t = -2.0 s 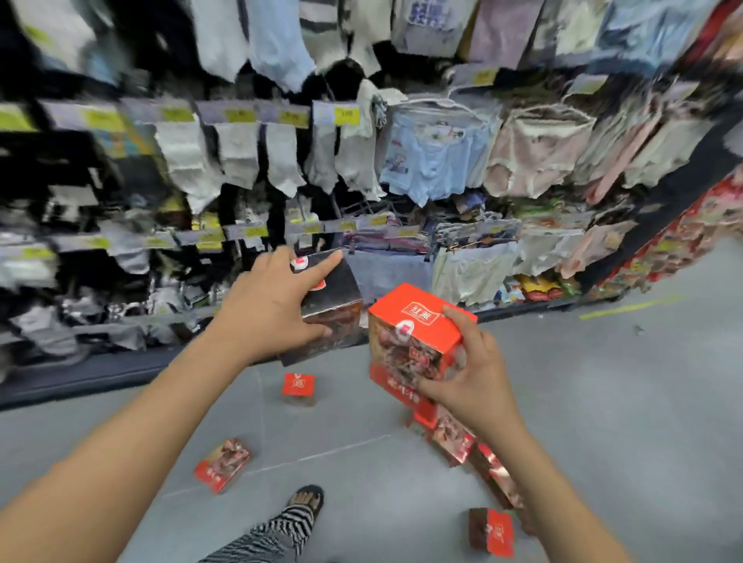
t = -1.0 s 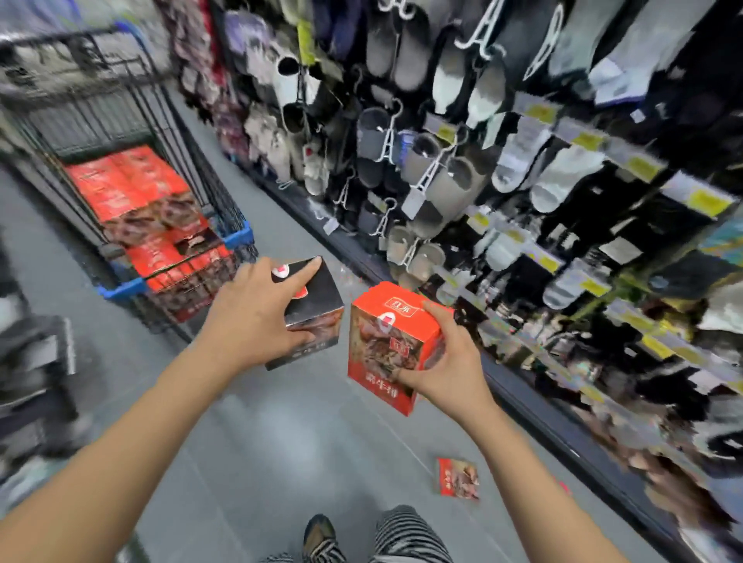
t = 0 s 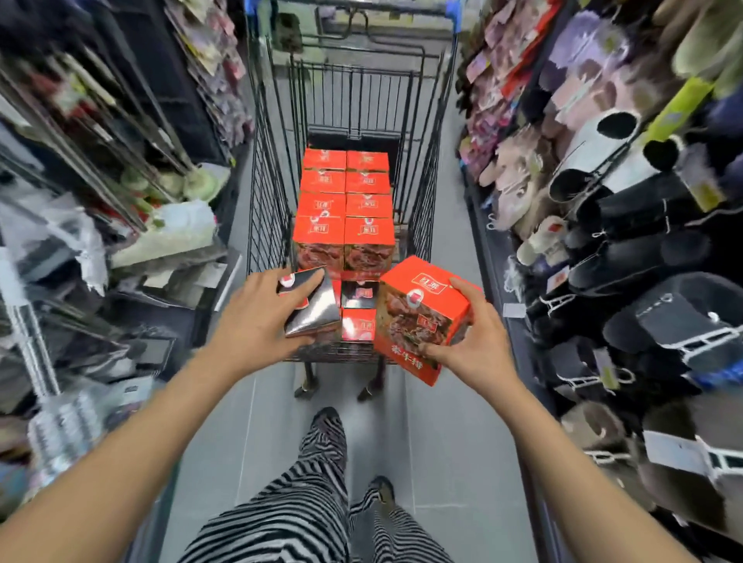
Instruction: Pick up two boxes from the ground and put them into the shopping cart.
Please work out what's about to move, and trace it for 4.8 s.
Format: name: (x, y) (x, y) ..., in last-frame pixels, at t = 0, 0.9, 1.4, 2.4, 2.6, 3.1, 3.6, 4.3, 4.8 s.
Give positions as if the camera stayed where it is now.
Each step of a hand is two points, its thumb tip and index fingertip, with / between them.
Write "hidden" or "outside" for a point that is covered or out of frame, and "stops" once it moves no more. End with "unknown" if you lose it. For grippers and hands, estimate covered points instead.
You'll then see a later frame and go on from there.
black food box: (311, 304) (324, 281) (322, 267) (323, 259) (323, 263) (320, 261) (320, 261) hidden hidden
red food box: (419, 317) (383, 277) (372, 268) (366, 259) (367, 264) (370, 265) (370, 265) hidden hidden
left hand: (311, 343)/(315, 270) (310, 305)/(332, 262) (320, 289)/(330, 251) (323, 237)/(299, 218) (320, 242)/(298, 221) (315, 237)/(297, 222) (233, 316)/(198, 299) outside outside
right hand: (423, 349)/(446, 280) (387, 304)/(397, 251) (385, 288)/(383, 252) (360, 243)/(389, 214) (362, 249)/(391, 223) (361, 243)/(390, 223) (280, 305)/(272, 269) outside outside

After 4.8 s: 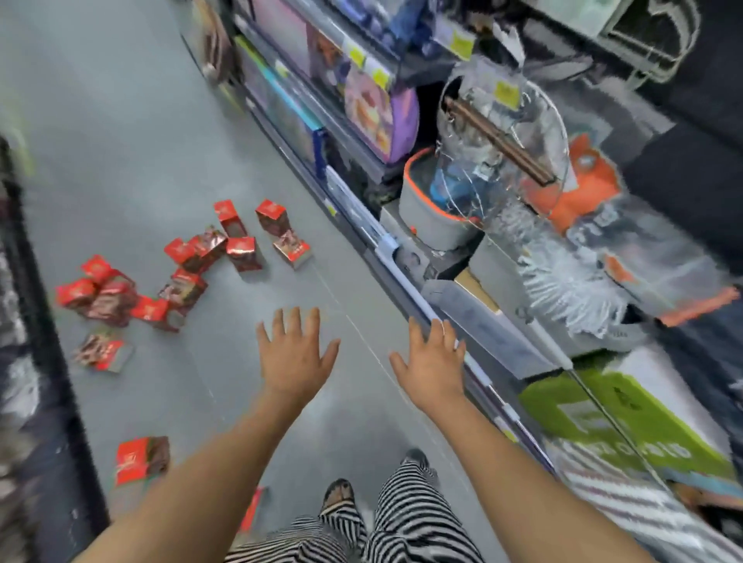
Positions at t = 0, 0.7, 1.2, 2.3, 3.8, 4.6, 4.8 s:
red food box: (182, 254) (182, 254) (182, 254) (186, 255) outside outside outside
red food box: (244, 253) (244, 253) (244, 253) (245, 250) (54, 155) outside outside
left hand: (332, 341)/(308, 320) (227, 228)/(195, 230) (191, 232)/(168, 234) (191, 246)/(170, 242) outside outside outside
right hand: (394, 346)/(415, 315) (282, 207)/(289, 189) (241, 209)/(245, 193) (252, 264)/(245, 240) (66, 162)/(28, 127) outside outside

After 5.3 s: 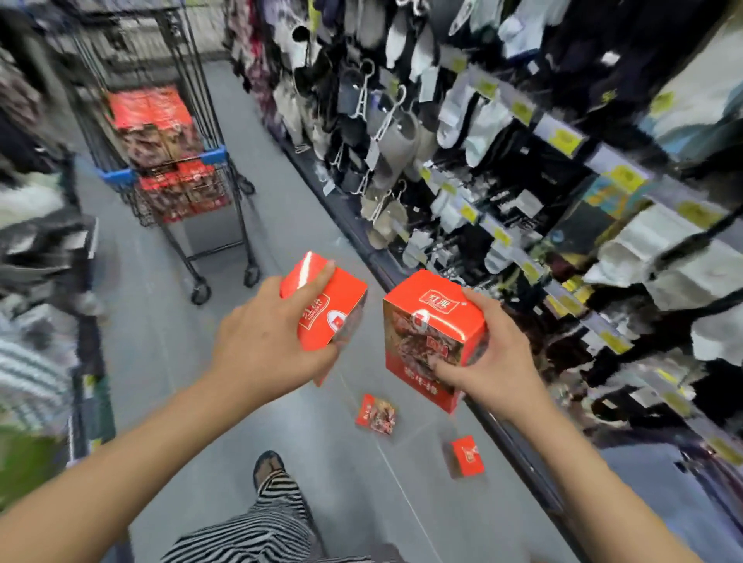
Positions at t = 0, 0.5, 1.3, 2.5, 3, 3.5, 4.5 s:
red food box: (326, 304) (89, 188) (97, 72) (154, 145) (149, 141) (148, 139) (143, 137)
red food box: (433, 337) (142, 168) (146, 53) (152, 64) (155, 85) (163, 102) (154, 94)
left hand: (342, 342)/(334, 257) (103, 213)/(99, 154) (106, 84)/(102, 58) (150, 156)/(163, 138) (148, 153)/(147, 128) (151, 151)/(141, 126) (136, 118)/(121, 132)
right hand: (435, 365)/(457, 295) (218, 233)/(236, 174) (184, 112)/(193, 81) (184, 115)/(198, 96) (188, 131)/(189, 108) (172, 139)/(200, 130) (166, 115)/(193, 119)

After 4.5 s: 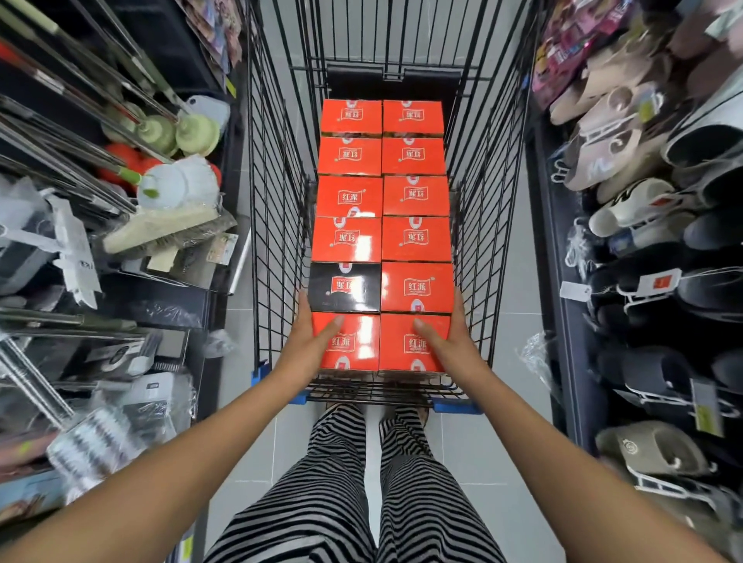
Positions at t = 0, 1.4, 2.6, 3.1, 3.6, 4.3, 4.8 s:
red food box: (414, 342) (409, 328) stops
left hand: (350, 312)/(312, 282) outside outside outside outside outside outside
right hand: (409, 317)/(451, 282) outside outside outside outside outside outside

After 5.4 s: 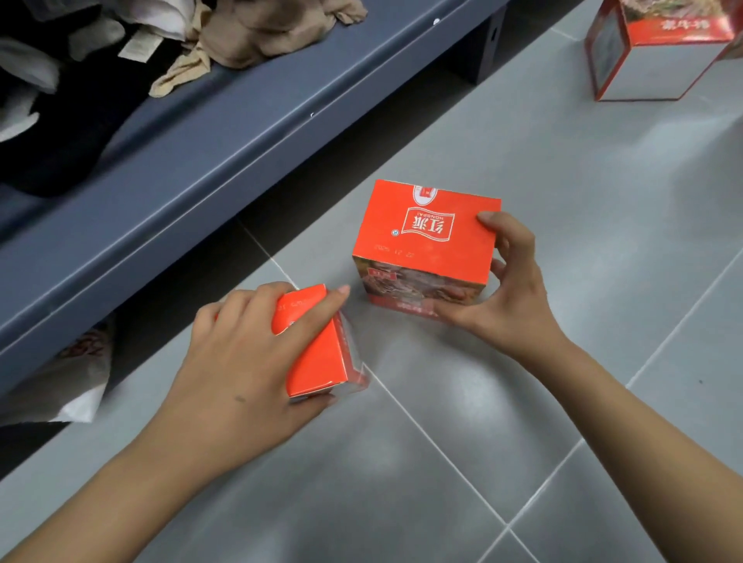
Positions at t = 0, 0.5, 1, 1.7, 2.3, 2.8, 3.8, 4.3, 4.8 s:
red food box: (316, 342) (292, 329) hidden hidden hidden hidden hidden hidden hidden
red food box: (426, 246) (472, 306) hidden hidden hidden hidden hidden hidden hidden
left hand: (334, 400)/(330, 289) (332, 407)/(300, 259) unknown
right hand: (425, 298)/(477, 213) (465, 354)/(555, 224) unknown

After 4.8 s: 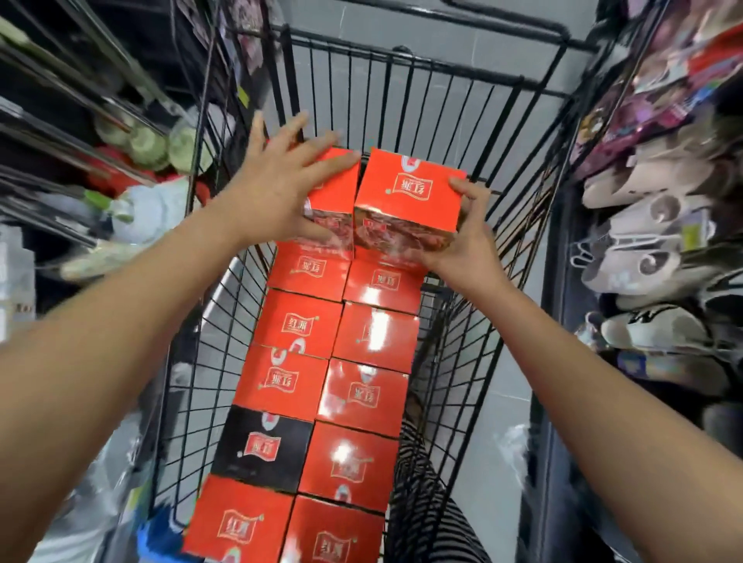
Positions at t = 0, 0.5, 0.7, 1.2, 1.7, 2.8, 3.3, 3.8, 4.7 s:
red food box: (324, 200) (315, 185) (321, 184) (313, 183) (312, 185) hidden hidden hidden hidden
left hand: (340, 246)/(352, 154) (328, 166)/(275, 115) (335, 158)/(284, 113) (320, 163)/(272, 119) (299, 149)/(251, 126) outside outside outside outside
right hand: (404, 251)/(449, 187) (398, 225)/(452, 160) (404, 217)/(456, 150) (395, 220)/(444, 157) (395, 230)/(463, 151) outside outside outside outside

